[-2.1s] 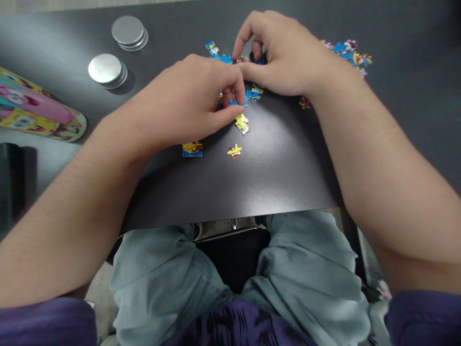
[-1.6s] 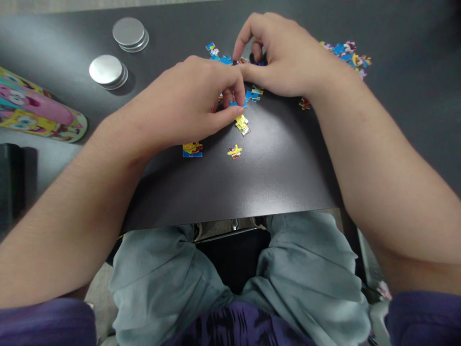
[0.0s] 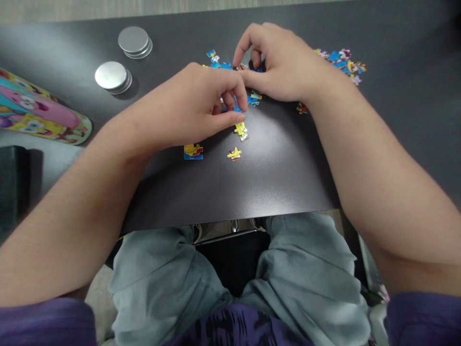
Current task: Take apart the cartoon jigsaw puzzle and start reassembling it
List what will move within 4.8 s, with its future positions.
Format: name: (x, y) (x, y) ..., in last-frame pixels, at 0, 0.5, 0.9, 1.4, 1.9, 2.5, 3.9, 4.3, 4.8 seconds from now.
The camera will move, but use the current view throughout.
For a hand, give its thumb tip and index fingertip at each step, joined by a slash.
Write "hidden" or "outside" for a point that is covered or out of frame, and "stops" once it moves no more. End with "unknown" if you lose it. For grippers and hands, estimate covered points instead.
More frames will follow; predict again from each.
blue and yellow puzzle piece: (238, 111) (237, 108) (237, 109) (240, 109) (240, 124) (243, 124) (249, 127) (251, 127) (248, 130)
yellow and white puzzle piece: (241, 131) (239, 129) (240, 130) (241, 131) (244, 139) (245, 142) stops
left hand: (243, 118)/(242, 113) (241, 116)/(239, 109) (240, 116)/(235, 113) (246, 122)/(233, 114) (245, 124)/(234, 120) (251, 149)/(242, 124) (247, 140)/(248, 129) (256, 138)/(248, 127) (254, 131)/(245, 128)
right hand: (248, 80)/(231, 64) (248, 82)/(234, 66) (242, 85)/(239, 67) (236, 78)/(240, 69) (237, 77)/(243, 67) stops

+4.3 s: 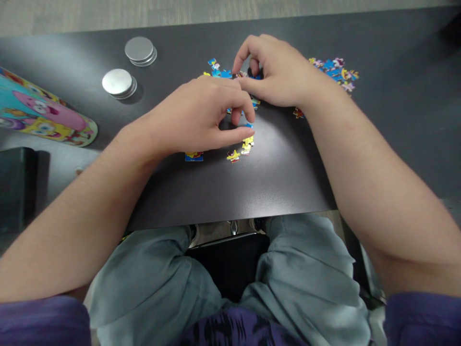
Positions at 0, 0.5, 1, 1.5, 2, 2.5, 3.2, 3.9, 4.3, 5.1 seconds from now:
left hand: (255, 141)/(246, 131) (253, 134)/(244, 132) (250, 156)/(244, 136) (257, 144)/(241, 135) (254, 131)/(244, 127) (251, 139)/(243, 131) (251, 134)/(246, 136) (252, 132)/(250, 136) (258, 135)/(256, 138) (245, 159)/(232, 146)
right hand: (236, 87)/(240, 75) (236, 86)/(243, 74) (239, 89)/(238, 75) (239, 87)/(237, 74) (245, 85)/(232, 71) (239, 89)/(238, 75) (244, 87)/(235, 73) (244, 86)/(234, 73) (246, 85)/(233, 73) (242, 86)/(231, 69)

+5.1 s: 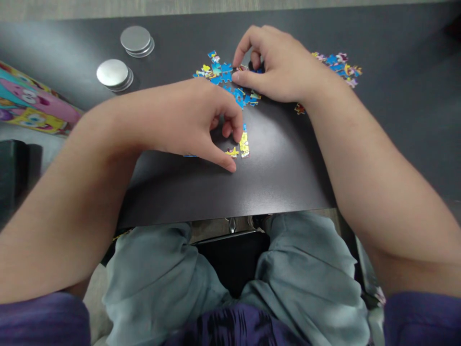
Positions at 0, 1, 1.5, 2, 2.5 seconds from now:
left hand: (244, 155)/(231, 142) (249, 143)/(236, 146) (243, 148)/(236, 149) (245, 144)/(236, 144) (248, 143)/(242, 138)

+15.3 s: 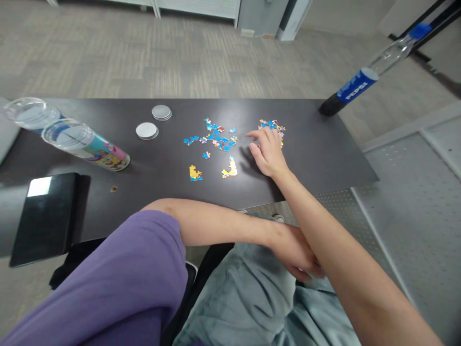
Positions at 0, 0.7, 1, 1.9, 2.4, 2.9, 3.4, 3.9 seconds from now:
right hand: (248, 144)/(243, 138) (249, 142)/(252, 134) (249, 143)/(251, 134) (248, 142)/(252, 130) (361, 220)/(368, 216) (296, 247)/(308, 261) (298, 286)/(308, 291) (288, 285)/(298, 290)

